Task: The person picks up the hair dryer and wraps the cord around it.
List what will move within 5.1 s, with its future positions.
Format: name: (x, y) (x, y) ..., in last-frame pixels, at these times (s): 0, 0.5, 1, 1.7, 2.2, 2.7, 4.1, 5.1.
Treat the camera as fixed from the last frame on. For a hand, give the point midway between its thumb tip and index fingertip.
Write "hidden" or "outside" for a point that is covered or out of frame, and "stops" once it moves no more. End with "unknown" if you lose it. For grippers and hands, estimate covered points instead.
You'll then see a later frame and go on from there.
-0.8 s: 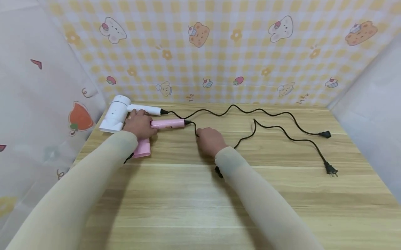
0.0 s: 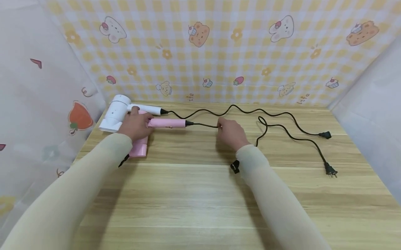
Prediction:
pink hair dryer with black cord: (149, 125) (159, 124) (174, 125) (178, 126) (180, 127) (184, 129) stops
left hand: (149, 124) (156, 123) (172, 126) (174, 125) (177, 126) (181, 129) (184, 129) (185, 131)
right hand: (216, 128) (231, 128) (233, 133) (223, 139) (223, 142) (231, 150) (229, 133) (240, 127)

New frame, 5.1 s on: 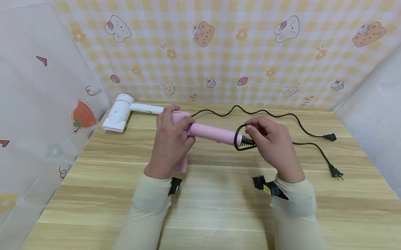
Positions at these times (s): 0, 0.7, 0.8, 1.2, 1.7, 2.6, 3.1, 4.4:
pink hair dryer with black cord: (190, 131) (187, 126) (186, 126) (184, 125) (184, 125) (185, 127) (188, 127) (189, 128)
left hand: (189, 130) (187, 126) (185, 125) (183, 125) (183, 124) (184, 125) (185, 126) (188, 126)
right hand: (245, 127) (238, 136) (236, 139) (233, 142) (232, 148) (235, 147) (239, 134) (246, 124)

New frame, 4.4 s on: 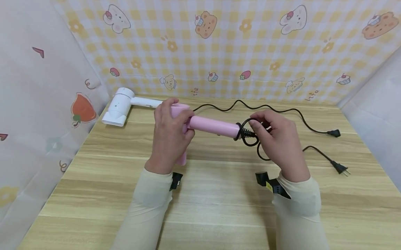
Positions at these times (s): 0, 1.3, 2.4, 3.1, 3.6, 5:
right hand: (249, 120) (245, 131) (232, 142) (233, 149) (237, 142) (246, 124)

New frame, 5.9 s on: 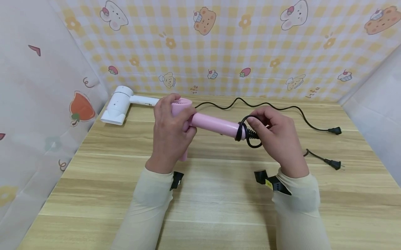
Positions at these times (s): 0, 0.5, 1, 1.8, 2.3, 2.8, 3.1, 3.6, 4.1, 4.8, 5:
pink hair dryer with black cord: (192, 121) (193, 121) (192, 121) (187, 117) (183, 116) (185, 118) (185, 118) (188, 119) (189, 120) (192, 121) (193, 121)
left hand: (190, 119) (192, 119) (192, 119) (186, 117) (182, 116) (183, 117) (183, 117) (186, 117) (187, 118) (190, 118) (191, 119)
right hand: (247, 118) (248, 119) (241, 125) (235, 139) (226, 141) (231, 149) (233, 148) (236, 137) (239, 133) (243, 121) (244, 120)

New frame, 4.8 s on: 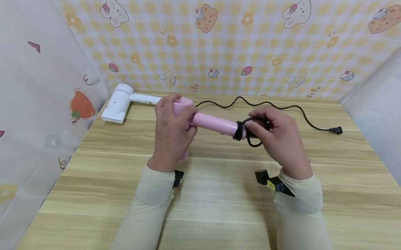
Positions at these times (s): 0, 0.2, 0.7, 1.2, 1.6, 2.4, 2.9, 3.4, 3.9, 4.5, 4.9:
right hand: (245, 121) (246, 120) (247, 120) (242, 126) (241, 135) (230, 144) (231, 150) (235, 142) (237, 130) (245, 127) (246, 120)

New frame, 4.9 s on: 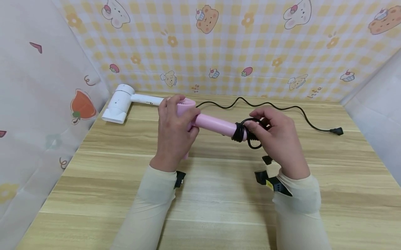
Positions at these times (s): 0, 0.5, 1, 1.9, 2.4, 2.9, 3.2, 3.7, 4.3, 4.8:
pink hair dryer with black cord: (195, 121) (196, 121) (196, 121) (190, 117) (186, 116) (187, 117) (187, 117) (189, 118) (193, 120) (194, 121)
left hand: (194, 118) (195, 118) (196, 119) (189, 116) (184, 116) (185, 115) (185, 115) (187, 116) (191, 118) (192, 117)
right hand: (246, 120) (248, 120) (245, 122) (234, 136) (229, 142) (227, 144) (228, 145) (233, 142) (236, 133) (235, 132)

